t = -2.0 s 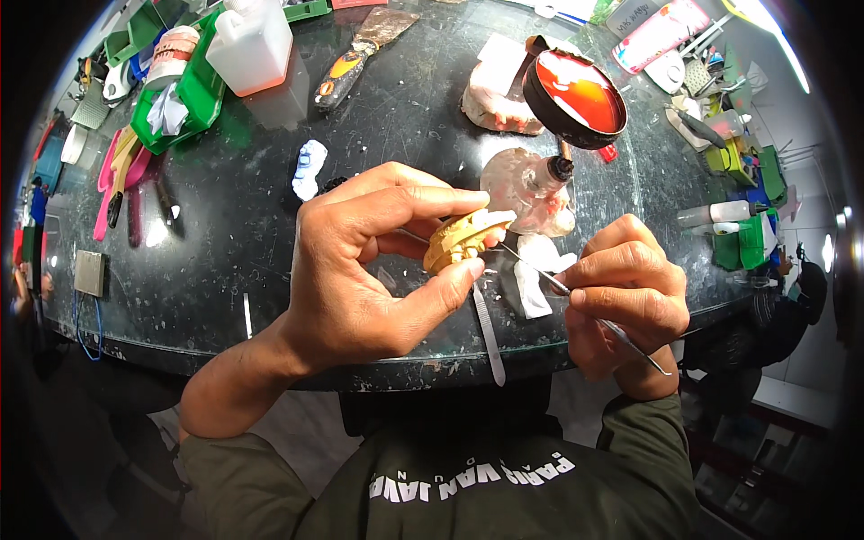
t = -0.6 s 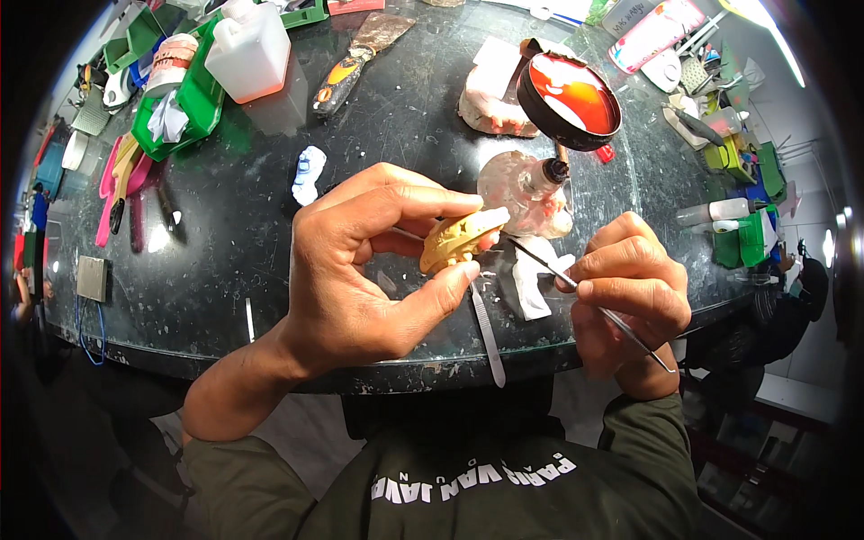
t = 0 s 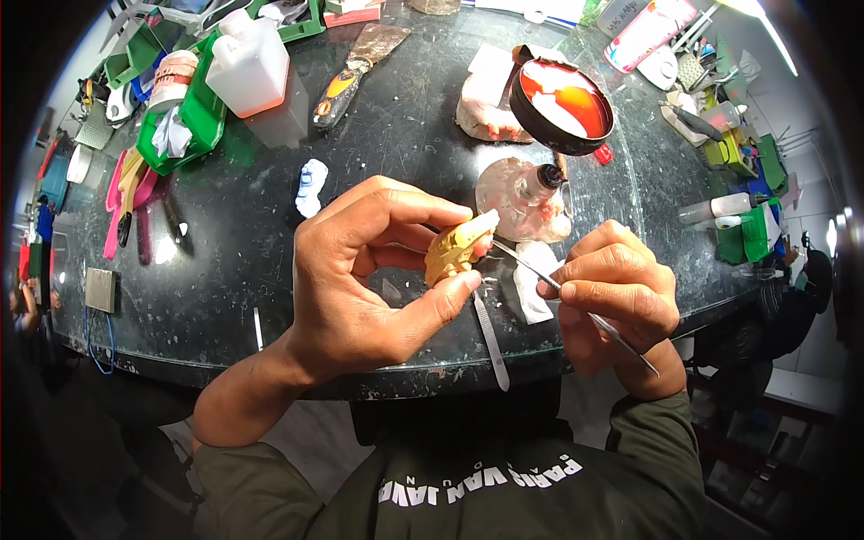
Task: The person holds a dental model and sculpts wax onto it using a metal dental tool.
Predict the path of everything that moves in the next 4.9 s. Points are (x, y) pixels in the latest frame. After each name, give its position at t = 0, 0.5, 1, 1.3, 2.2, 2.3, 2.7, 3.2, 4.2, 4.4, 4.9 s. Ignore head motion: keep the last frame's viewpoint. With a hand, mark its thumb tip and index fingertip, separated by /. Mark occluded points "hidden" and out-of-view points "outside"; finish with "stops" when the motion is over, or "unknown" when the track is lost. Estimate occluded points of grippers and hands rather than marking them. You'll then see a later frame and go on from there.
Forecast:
double-ended metal wax carving tool: (575, 302) (576, 300) (572, 300) (575, 296) (618, 286) (608, 294) (628, 244) (613, 290) (570, 294) (569, 293) (564, 299)
right hand: (561, 285)/(564, 280) (562, 285)/(567, 278) (557, 283)/(561, 281) (560, 280)/(568, 280) (594, 247)/(603, 241) (583, 257)/(593, 255) (616, 227)/(623, 212) (585, 255)/(595, 251) (554, 281)/(556, 279) (554, 279)/(556, 276) (547, 282)/(556, 284)

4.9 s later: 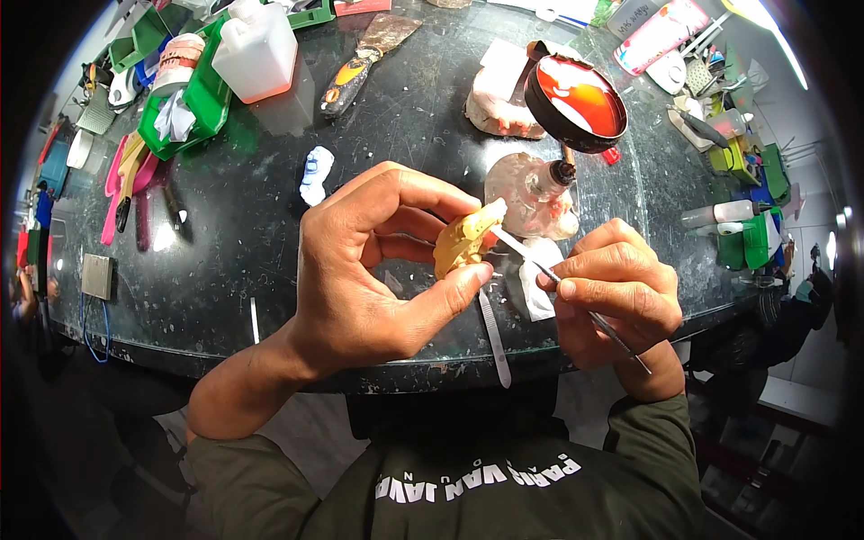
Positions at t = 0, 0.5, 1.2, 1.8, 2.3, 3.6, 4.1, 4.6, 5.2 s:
yellow dental model: (466, 238) (466, 238) (461, 239) (461, 239) (458, 231) (466, 221) (470, 223) (448, 216) (448, 226)
double-ended metal wax carving tool: (574, 296) (571, 301) (574, 296) (572, 306) (642, 255) (586, 288) (581, 288) (632, 255) (597, 278)
left hand: (472, 268)/(469, 204) (473, 266)/(473, 203) (469, 266)/(476, 204) (470, 266)/(479, 205) (464, 259)/(472, 197) (462, 239)/(465, 193) (458, 238)/(469, 201) (457, 239)/(454, 188) (463, 253)/(444, 197)
right hand: (556, 278)/(567, 280) (553, 283)/(561, 285) (563, 279)/(558, 279) (561, 289)/(555, 291) (625, 228)/(634, 216) (569, 271)/(579, 267) (564, 267)/(573, 264) (620, 228)/(626, 215) (591, 261)/(588, 249)

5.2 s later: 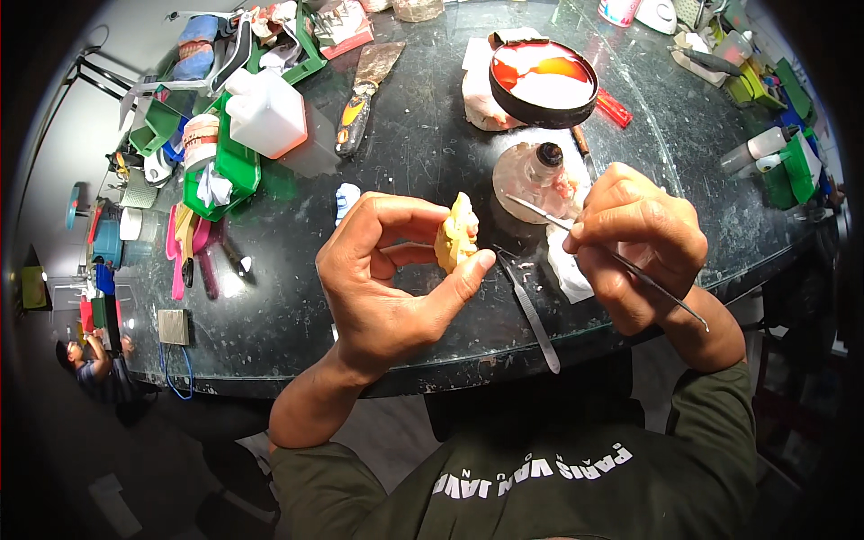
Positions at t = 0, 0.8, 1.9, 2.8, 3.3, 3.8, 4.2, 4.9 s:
yellow dental model: (458, 232) (462, 237) (471, 229) (469, 224) (472, 231) (467, 230) (472, 223) (475, 228)
double-ended metal wax carving tool: (609, 252) (603, 263) (597, 275) (659, 209) (593, 277) (628, 243) (651, 215) (606, 270)
left hand: (479, 254)/(446, 208) (485, 260)/(449, 207) (469, 250)/(467, 206) (469, 243)/(461, 196) (478, 252)/(460, 205) (473, 254)/(456, 207) (463, 238)/(459, 201) (469, 248)/(468, 201)
right hand: (604, 236)/(588, 226) (592, 243)/(577, 239) (581, 252)/(567, 248) (636, 189)/(629, 172) (580, 259)/(567, 256) (614, 228)/(611, 216) (632, 193)/(629, 179) (585, 260)/(581, 254)

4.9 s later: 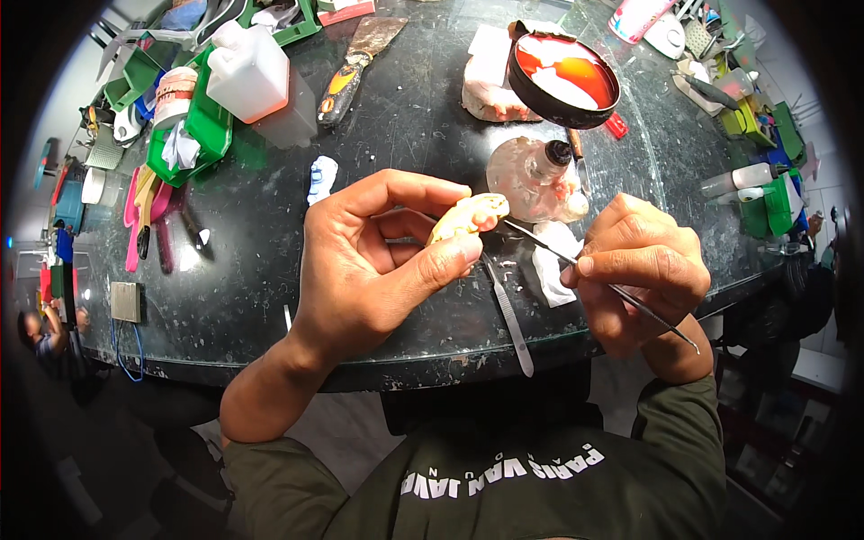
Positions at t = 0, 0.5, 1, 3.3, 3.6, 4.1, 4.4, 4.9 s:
yellow dental model: (470, 219) (476, 226) (474, 237) hidden hidden (460, 219) stops
double-ended metal wax carving tool: (603, 278) (605, 281) (601, 276) (589, 272) stops
left hand: (462, 239)/(465, 189) (466, 236)/(477, 203) (468, 238)/(480, 221) unknown
right hand: (579, 265)/(584, 260) (583, 268)/(582, 264) (586, 268)/(579, 263) (566, 252)/(567, 246) (568, 248)/(568, 248) (569, 246)/(571, 244) (561, 251)/(565, 246) (561, 253)/(567, 245)

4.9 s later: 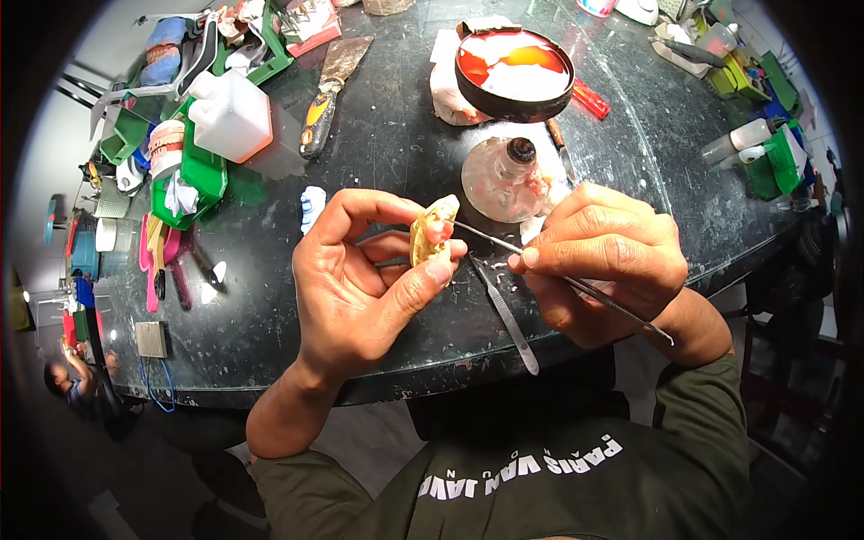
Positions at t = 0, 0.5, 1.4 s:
double-ended metal wax carving tool: (566, 275) (568, 270) (550, 284)
left hand: (444, 259)/(412, 207) (442, 256)/(417, 175) (453, 268)/(418, 192)

